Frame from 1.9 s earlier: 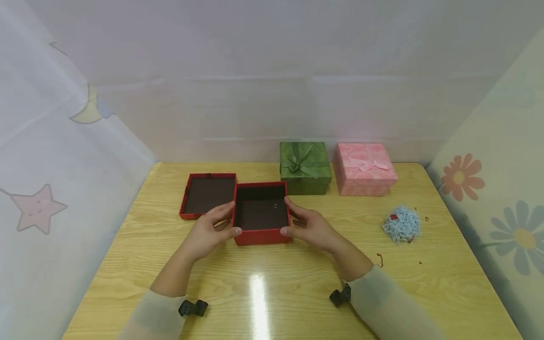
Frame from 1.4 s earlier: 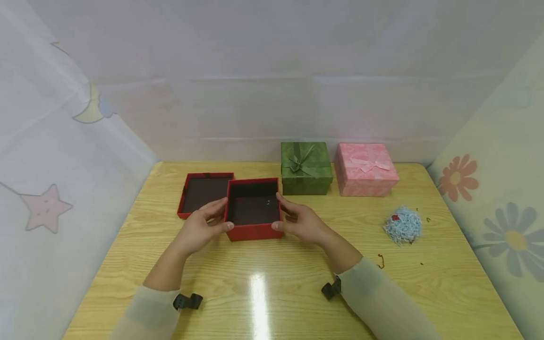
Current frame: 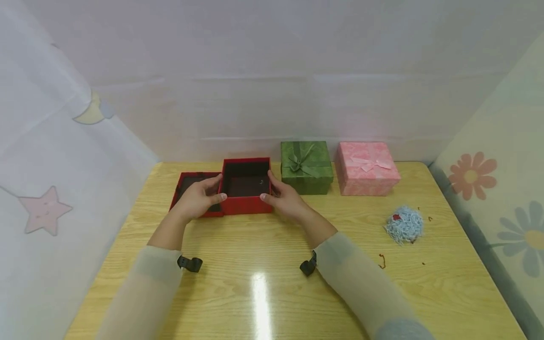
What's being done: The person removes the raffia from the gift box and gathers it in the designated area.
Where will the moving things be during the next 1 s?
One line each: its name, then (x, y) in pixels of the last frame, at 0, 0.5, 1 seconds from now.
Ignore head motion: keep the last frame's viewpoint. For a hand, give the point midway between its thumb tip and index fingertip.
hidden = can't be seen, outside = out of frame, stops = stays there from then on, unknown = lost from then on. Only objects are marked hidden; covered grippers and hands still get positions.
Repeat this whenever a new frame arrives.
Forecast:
red gift box base: (246, 186) (244, 178) (244, 174)
left hand: (218, 184) (215, 177) (215, 173)
right hand: (258, 182) (255, 175) (255, 170)

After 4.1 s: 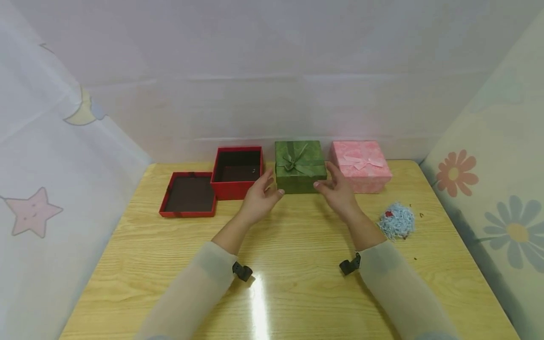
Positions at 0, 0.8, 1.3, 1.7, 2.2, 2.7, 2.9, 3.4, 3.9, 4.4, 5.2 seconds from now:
green gift box base: (301, 185) (300, 185) (299, 186) (299, 188) (298, 195) (297, 202) (297, 206) (295, 217) (293, 227) (291, 238) (278, 245)
green lid with ribbon bow: (300, 160) (300, 160) (300, 160) (300, 162) (299, 167) (299, 174) (298, 178) (296, 187) (294, 197) (293, 206) (281, 211)
left hand: (271, 179) (273, 174) (272, 172) (272, 173) (271, 179) (269, 187) (269, 191) (266, 202) (264, 211) (262, 221) (250, 230)
right hand: (314, 172) (314, 170) (312, 170) (311, 172) (311, 179) (309, 187) (308, 191) (310, 200) (309, 211) (309, 222) (299, 227)

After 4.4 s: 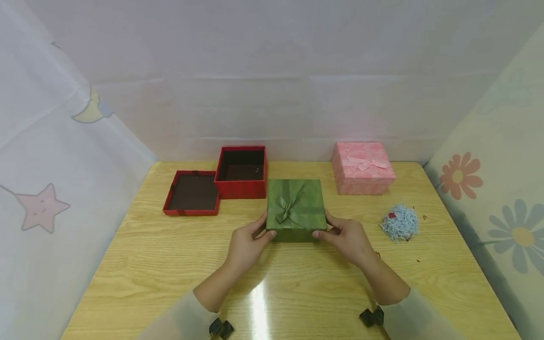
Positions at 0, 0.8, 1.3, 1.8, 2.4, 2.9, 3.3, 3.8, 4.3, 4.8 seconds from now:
green gift box base: (295, 235) (282, 240) (285, 235) stops
green lid with ribbon bow: (296, 206) (284, 210) (283, 208) (285, 204) (285, 197) (284, 191) (281, 193) (269, 198) (256, 200) (241, 202)
left hand: (264, 220) (253, 228) (252, 227) (252, 223) (249, 217) (244, 217) (243, 214) (233, 210) (216, 214) (204, 222)
right hand: (312, 221) (302, 227) (301, 225) (303, 220) (306, 211) (307, 208) (302, 213) (297, 211) (280, 222) (265, 225)

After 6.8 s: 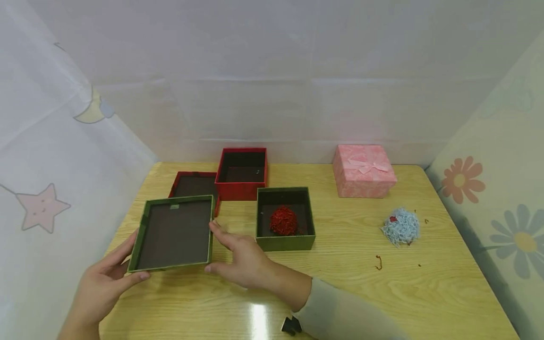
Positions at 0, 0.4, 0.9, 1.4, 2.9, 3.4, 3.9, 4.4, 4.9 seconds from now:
green lid with ribbon bow: (173, 233) (164, 243) (154, 253) (145, 256) stops
left hand: (135, 256) (127, 261) (116, 273) (110, 274) (111, 263) (117, 253) (139, 244) (168, 240) (194, 232)
right hand: (200, 245) (190, 252) (180, 259) (170, 261) (176, 249) (179, 245) (187, 241) (203, 237) (226, 226)

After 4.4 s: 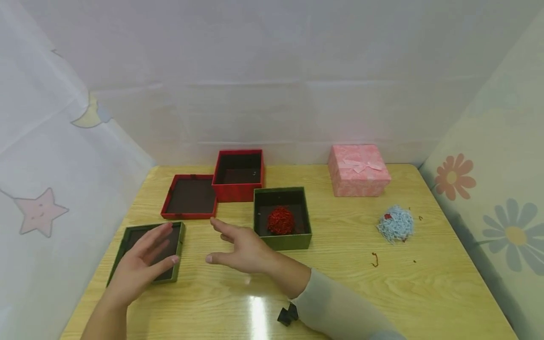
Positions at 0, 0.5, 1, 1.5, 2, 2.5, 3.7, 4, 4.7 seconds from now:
red raffia bunch: (281, 221) (281, 221) (281, 221) (281, 221) (281, 221) (281, 221) (273, 221) (271, 218) (274, 212)
left hand: (166, 241) (192, 232) (222, 227) (244, 222) (252, 220) stops
right hand: (201, 237) (223, 226) (251, 218) (268, 212) (275, 210) (268, 211) (269, 222) (264, 217) (268, 208)

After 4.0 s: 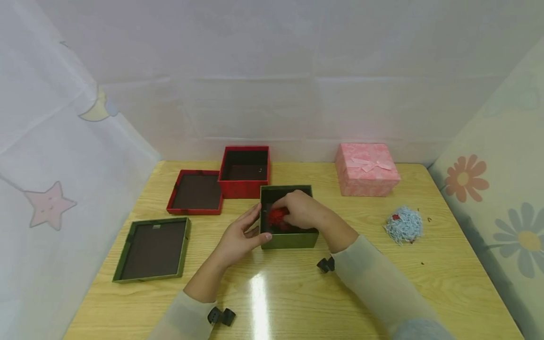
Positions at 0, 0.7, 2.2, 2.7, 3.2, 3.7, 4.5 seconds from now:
red raffia bunch: (278, 217) (282, 211) (345, 220) (362, 234) (380, 246) (380, 247) (377, 242)
right hand: (270, 215) (275, 206) (339, 214) (358, 228) (375, 240) (373, 240) (346, 228)

